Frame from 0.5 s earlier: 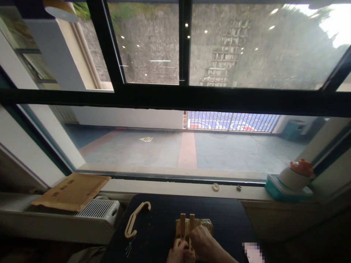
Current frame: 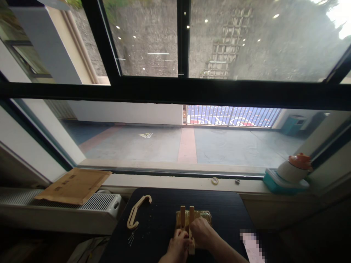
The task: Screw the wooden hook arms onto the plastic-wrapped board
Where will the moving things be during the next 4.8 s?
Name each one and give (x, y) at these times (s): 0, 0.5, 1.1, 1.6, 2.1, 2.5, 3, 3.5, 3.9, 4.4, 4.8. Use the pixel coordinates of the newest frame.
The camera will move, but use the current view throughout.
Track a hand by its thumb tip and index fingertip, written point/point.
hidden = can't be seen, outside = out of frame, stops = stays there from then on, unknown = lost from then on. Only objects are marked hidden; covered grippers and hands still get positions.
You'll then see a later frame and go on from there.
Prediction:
plastic-wrapped board: (194, 219) (194, 219) (194, 219) (194, 220) (194, 221) (195, 220) (194, 220) (195, 219) (195, 220) (195, 220) (191, 226)
wooden hook arm: (183, 225) (182, 225) (183, 225) (183, 225) (183, 226) (184, 225) (183, 225) (184, 225) (184, 225) (184, 225) (182, 237)
left hand: (187, 250)/(193, 247) (187, 249)/(193, 246) (186, 249)/(194, 246) (186, 249)/(194, 245) (187, 251)/(195, 245) (187, 250)/(195, 246) (187, 250)/(195, 246) (187, 251)/(194, 245) (187, 250)/(194, 245) (184, 255)/(189, 244) (195, 243)/(196, 242)
right hand: (193, 238)/(194, 237) (194, 238)/(194, 237) (195, 234)/(195, 235) (197, 234)/(195, 236) (195, 234)/(195, 235) (195, 236)/(195, 238) (196, 235)/(195, 237) (196, 235)/(196, 237) (193, 234)/(193, 238) (198, 230)/(197, 233) (199, 234)/(199, 238)

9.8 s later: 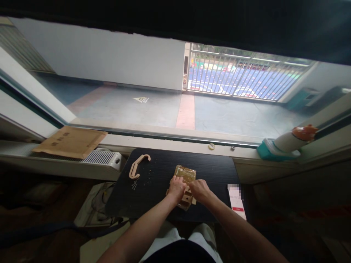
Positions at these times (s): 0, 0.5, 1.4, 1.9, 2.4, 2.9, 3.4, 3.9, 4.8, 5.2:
left hand: (186, 189)/(184, 189) (186, 189)/(184, 189) (186, 188)/(185, 189) (186, 189)/(185, 189) (186, 189)/(185, 189) (186, 189)/(184, 189) (185, 198)/(187, 195) (186, 197)/(190, 195) (186, 197)/(192, 195) (170, 183)/(169, 179)

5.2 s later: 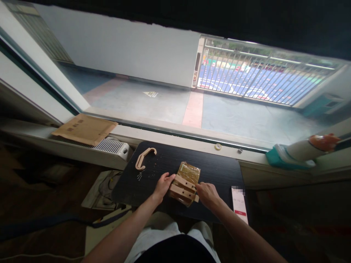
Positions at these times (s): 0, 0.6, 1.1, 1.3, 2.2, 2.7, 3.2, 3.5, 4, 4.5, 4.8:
wooden hook arm: (185, 183) (189, 186) (195, 187) stops
wooden hook arm: (184, 193) (188, 195) (194, 198) stops
small screwdriver: (197, 186) (200, 188) (205, 190) (207, 189) (206, 191) stops
left hand: (174, 178)/(173, 174) (184, 186)/(179, 183) (192, 187)/(182, 178) stops
right hand: (200, 189)/(198, 192) (204, 192)/(200, 193) (208, 191)/(206, 193) (208, 190)/(206, 189) (210, 194)/(207, 194) (210, 195)/(206, 195) (210, 196)/(203, 193) (209, 195)/(204, 194) (210, 196)/(203, 193) (206, 191)/(204, 192) (211, 195)/(206, 194)

